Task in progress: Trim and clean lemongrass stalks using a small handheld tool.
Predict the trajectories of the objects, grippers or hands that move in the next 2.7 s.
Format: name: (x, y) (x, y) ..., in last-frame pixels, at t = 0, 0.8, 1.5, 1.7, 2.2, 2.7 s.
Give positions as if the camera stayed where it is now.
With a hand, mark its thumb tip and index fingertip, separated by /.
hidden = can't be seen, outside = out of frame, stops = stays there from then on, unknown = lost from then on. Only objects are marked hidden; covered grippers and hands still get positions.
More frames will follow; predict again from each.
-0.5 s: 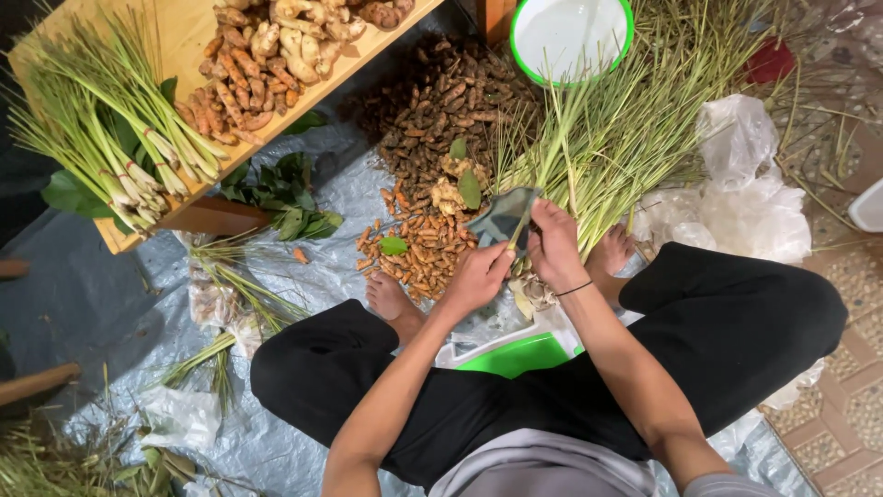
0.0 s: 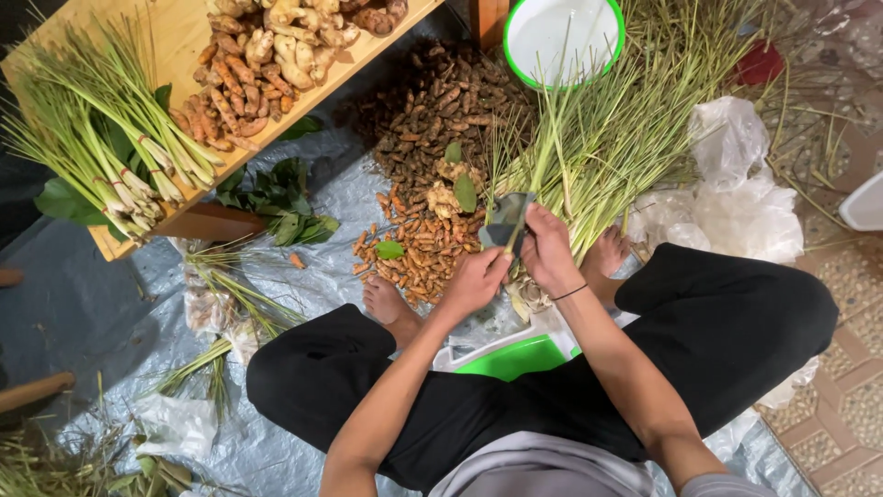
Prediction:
dark grey cloth: (508, 221) (536, 220) (599, 177) (600, 176) (592, 190) (560, 235)
lemongrass stalk: (538, 177) (563, 190) (518, 186) (513, 184) (441, 155) (462, 159)
left hand: (508, 262)/(514, 261) (523, 270)/(517, 293) (497, 255)/(503, 245) (486, 245)/(500, 241) (445, 229)/(452, 222) (463, 221)/(474, 213)
right hand: (528, 203)/(523, 210) (567, 178)/(566, 196) (633, 153)/(626, 161) (635, 146)/(626, 153) (611, 169)/(608, 173) (559, 197)/(575, 175)

